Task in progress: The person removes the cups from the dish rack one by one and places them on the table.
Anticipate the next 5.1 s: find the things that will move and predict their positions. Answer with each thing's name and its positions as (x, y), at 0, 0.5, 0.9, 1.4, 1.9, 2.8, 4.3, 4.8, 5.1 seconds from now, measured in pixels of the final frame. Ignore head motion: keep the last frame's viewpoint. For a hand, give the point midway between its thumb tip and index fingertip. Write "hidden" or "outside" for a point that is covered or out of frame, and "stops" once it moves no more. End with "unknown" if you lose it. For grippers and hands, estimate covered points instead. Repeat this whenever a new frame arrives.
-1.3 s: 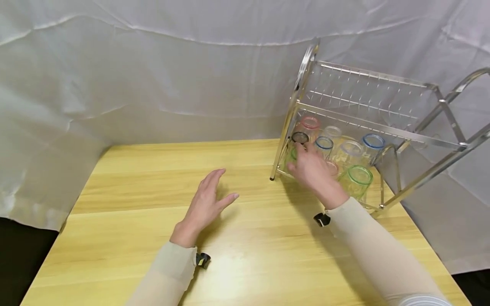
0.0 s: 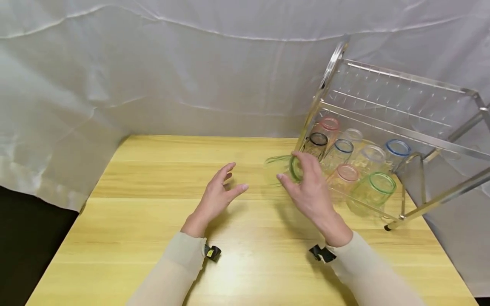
green translucent cup: (282, 169) (253, 175) (246, 181) (241, 182) (207, 172) (160, 155) stops
left hand: (243, 173) (244, 173) (242, 176) (239, 179) (208, 166) (162, 147) (163, 150) stops
right hand: (287, 164) (260, 168) (254, 170) (253, 171) (289, 166) (294, 177) (309, 156) (315, 137) (312, 143)

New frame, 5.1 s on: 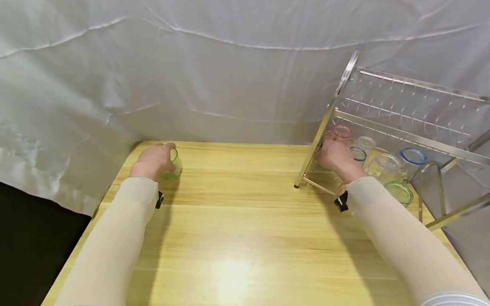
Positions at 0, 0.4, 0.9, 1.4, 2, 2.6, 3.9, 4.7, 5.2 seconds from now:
small smoky gray cup: (321, 151) (320, 152) (322, 156) (327, 164) (318, 177) (282, 184) (258, 187) (231, 174) (203, 162)
left hand: (176, 157) (175, 157) (175, 156) (176, 156) (187, 151) (238, 171) (257, 185) (232, 169) (209, 156)
right hand: (323, 150) (323, 152) (323, 151) (329, 156) (315, 171) (284, 176) (263, 178) (292, 180) (312, 183)

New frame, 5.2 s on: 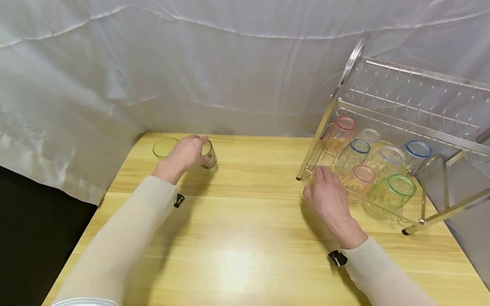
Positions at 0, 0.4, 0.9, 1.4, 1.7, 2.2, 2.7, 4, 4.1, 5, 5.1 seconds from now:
reddish-pink translucent cup: (339, 135) (339, 135) (339, 135) (339, 135) (339, 135) (339, 135) (339, 135) (334, 136) (333, 136) (331, 140) (331, 141)
right hand: (314, 176) (315, 180) (315, 180) (315, 179) (315, 180) (315, 180) (331, 148) (334, 125) (332, 125) (335, 135) (337, 134)

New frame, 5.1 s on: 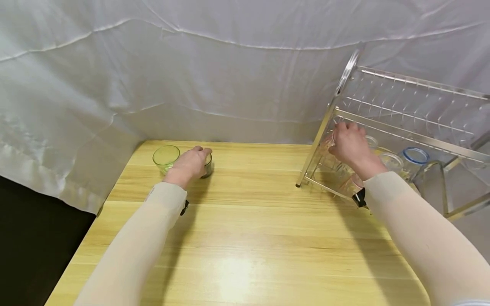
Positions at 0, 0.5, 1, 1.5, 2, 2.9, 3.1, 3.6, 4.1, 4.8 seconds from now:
reddish-pink translucent cup: (329, 147) (334, 144) (330, 155) (323, 172) (297, 181) (260, 185) (259, 186) (260, 187) (253, 176) (234, 159)
left hand: (209, 159) (209, 159) (210, 158) (218, 156) (243, 169) (254, 181) (255, 184) (254, 184) (249, 172) (239, 152)
right hand: (335, 140) (337, 141) (334, 155) (325, 168) (300, 180) (266, 182) (266, 182) (269, 181) (284, 180) (317, 181)

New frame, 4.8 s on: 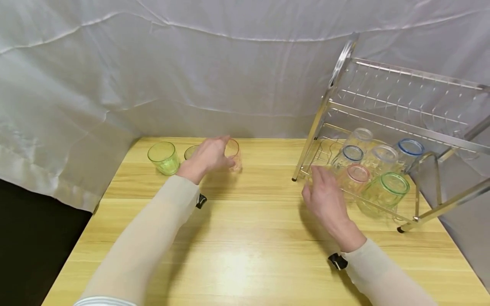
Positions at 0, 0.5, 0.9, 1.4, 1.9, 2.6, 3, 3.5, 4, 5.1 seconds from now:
right hand: (312, 175) (312, 182) (312, 183) (312, 183) (312, 183) (312, 183) (312, 183) (314, 180) (354, 163) (346, 170)

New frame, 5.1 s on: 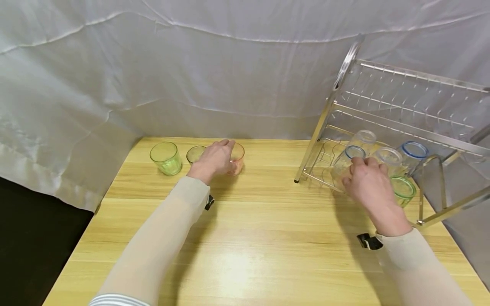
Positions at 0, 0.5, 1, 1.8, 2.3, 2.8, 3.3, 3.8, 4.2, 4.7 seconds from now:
pale pink translucent cup: (348, 181) (339, 174) (319, 173) (270, 180) (265, 184) (264, 183) (260, 165) (262, 154) (262, 159) (262, 160)
left hand: (235, 154) (236, 153) (243, 149) (266, 176) (264, 182) (263, 181) (262, 160) (267, 150) (267, 153) (267, 155)
right hand: (350, 172) (347, 164) (321, 170) (279, 177) (275, 177) (274, 175) (293, 177) (317, 179) (319, 186) (319, 187)

